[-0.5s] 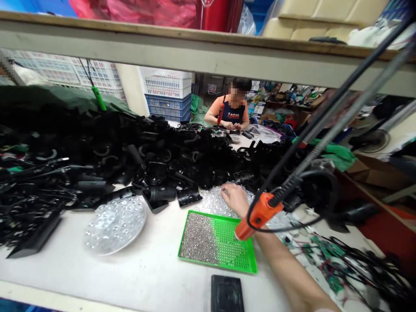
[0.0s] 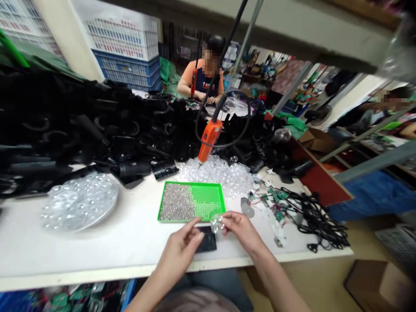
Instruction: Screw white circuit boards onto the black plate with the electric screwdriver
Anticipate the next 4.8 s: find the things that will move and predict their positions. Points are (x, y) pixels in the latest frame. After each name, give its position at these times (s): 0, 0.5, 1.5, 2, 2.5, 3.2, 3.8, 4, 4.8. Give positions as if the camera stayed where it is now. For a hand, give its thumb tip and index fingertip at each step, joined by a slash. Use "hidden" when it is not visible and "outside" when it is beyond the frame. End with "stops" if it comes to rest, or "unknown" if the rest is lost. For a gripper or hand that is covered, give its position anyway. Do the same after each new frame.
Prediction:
clear plastic lens: (217, 224) (198, 250) (205, 233) stops
wired circuit board assembly with black cable: hidden hidden (282, 202) (267, 193) (288, 185) (295, 189) (286, 186) (282, 185) (278, 201)
left hand: (200, 237)/(203, 226) (198, 252)/(203, 245) unknown
right hand: (219, 219)/(218, 220) (210, 259)/(201, 253) (291, 204)/(284, 202) (264, 176)/(265, 173) (306, 161)/(300, 158) (333, 151)/(327, 144) (299, 185)/(292, 186) (325, 170)/(315, 169) (324, 181)/(315, 176)

